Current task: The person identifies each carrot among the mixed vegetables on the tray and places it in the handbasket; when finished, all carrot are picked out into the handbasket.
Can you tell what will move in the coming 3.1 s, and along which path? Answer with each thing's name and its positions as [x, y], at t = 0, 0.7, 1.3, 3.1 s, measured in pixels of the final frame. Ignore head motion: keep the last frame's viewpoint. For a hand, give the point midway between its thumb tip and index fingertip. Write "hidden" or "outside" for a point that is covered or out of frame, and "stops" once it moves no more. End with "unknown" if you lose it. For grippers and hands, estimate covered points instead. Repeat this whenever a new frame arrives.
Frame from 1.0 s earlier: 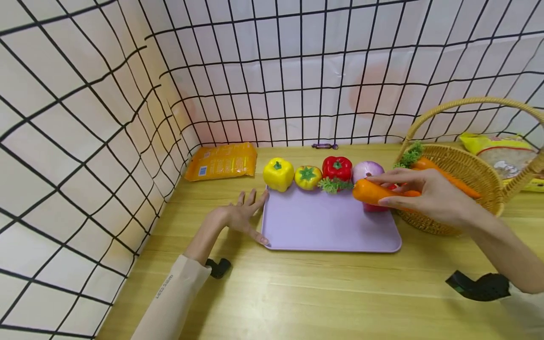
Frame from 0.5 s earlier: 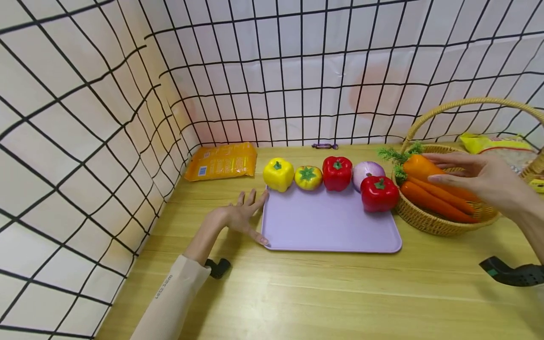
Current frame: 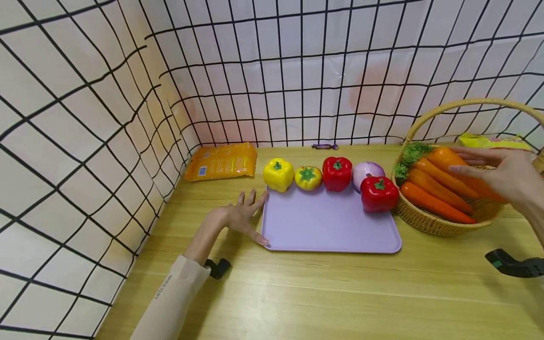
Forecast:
orange carrot with green leaves: [461, 169] [455, 157] [448, 164] hidden
right hand: [453, 157] [451, 142] [439, 151] unknown

